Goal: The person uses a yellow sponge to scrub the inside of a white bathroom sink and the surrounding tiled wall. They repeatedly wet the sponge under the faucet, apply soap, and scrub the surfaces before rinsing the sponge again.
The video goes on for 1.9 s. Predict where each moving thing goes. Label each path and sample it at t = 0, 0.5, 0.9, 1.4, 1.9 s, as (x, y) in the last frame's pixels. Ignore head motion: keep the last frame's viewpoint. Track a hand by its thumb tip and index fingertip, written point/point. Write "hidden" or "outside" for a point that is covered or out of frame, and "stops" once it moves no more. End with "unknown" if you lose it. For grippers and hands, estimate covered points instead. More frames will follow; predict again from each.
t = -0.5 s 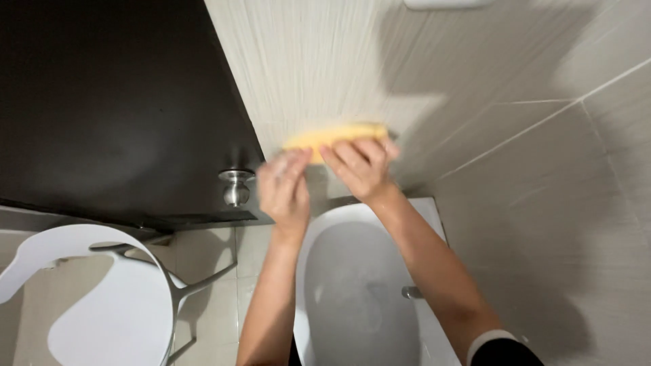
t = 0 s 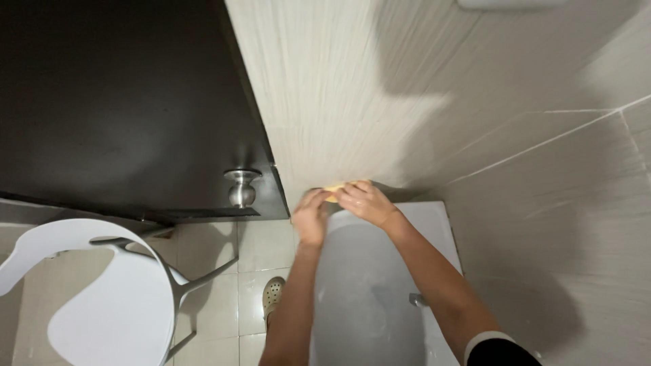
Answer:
yellow sponge: (341, 190) (378, 233) (374, 293) (401, 306) (408, 295)
left hand: (324, 196)/(329, 193) (372, 218)/(361, 199) (379, 287)/(368, 264) (407, 294)/(401, 278) (417, 285)/(412, 270)
right hand: (335, 199)/(336, 197) (391, 229)/(389, 219) (442, 287)/(452, 288) (444, 292)/(448, 298) (452, 317)/(467, 296)

